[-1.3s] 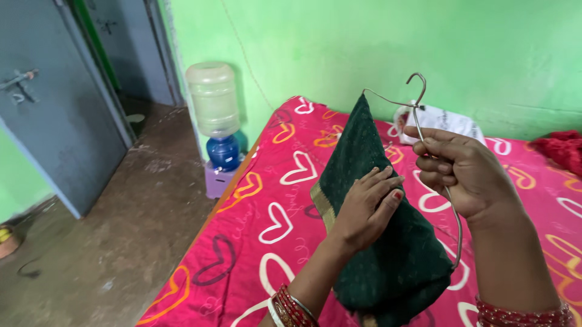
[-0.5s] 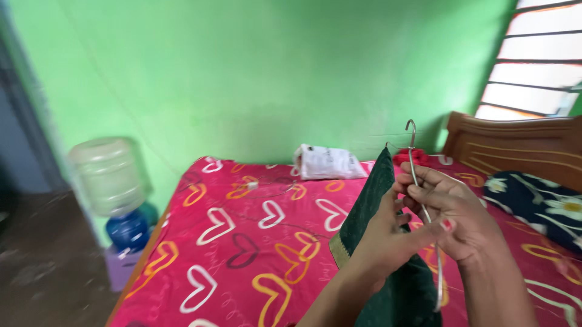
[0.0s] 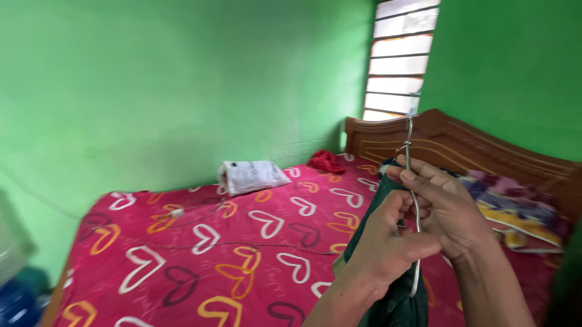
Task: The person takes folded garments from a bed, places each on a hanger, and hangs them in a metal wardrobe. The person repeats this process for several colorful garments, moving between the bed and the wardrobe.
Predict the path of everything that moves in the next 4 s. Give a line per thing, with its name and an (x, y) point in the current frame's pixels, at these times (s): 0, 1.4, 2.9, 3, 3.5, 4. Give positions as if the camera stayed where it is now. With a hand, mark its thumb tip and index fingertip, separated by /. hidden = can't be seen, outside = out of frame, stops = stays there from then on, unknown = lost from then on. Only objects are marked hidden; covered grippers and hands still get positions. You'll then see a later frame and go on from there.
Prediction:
dark green patterned garment on a wire hanger: (387, 263) outside outside outside outside outside

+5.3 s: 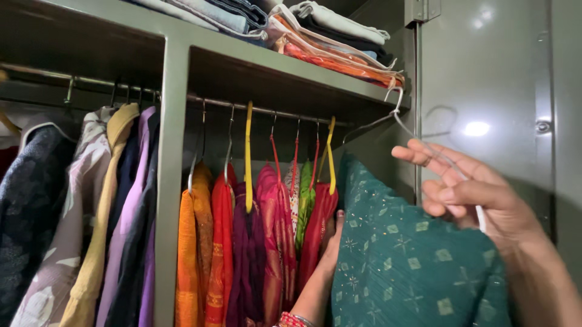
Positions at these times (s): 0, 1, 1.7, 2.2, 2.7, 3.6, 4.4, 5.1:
dark green patterned garment on a wire hanger: (409, 263) (338, 211) (353, 207) (357, 215) (357, 229) (365, 227) stops
left hand: (340, 211)/(349, 214) (315, 208)/(323, 211) (342, 208)/(326, 200) (337, 209)/(329, 168) (322, 215)/(326, 176) (341, 228)/(328, 181) (269, 222)/(249, 189) (272, 249)/(251, 196)
right hand: (448, 193)/(417, 145) (336, 150)/(329, 132) (343, 150)/(347, 144) (350, 167)/(345, 156) (335, 187)/(336, 172) (340, 197)/(338, 165) (267, 197)/(275, 163) (295, 193)/(292, 174)

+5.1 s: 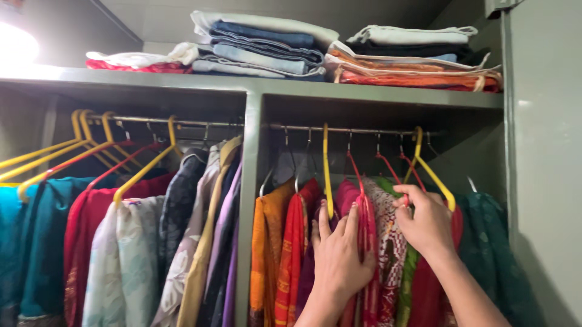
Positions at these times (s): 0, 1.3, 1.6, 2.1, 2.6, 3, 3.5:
left hand: (369, 255)/(350, 203) (154, 296)/(138, 227) outside/(106, 259) outside outside outside unknown
right hand: (399, 204)/(396, 185) (219, 278)/(247, 210) (203, 311)/(230, 238) outside outside outside outside

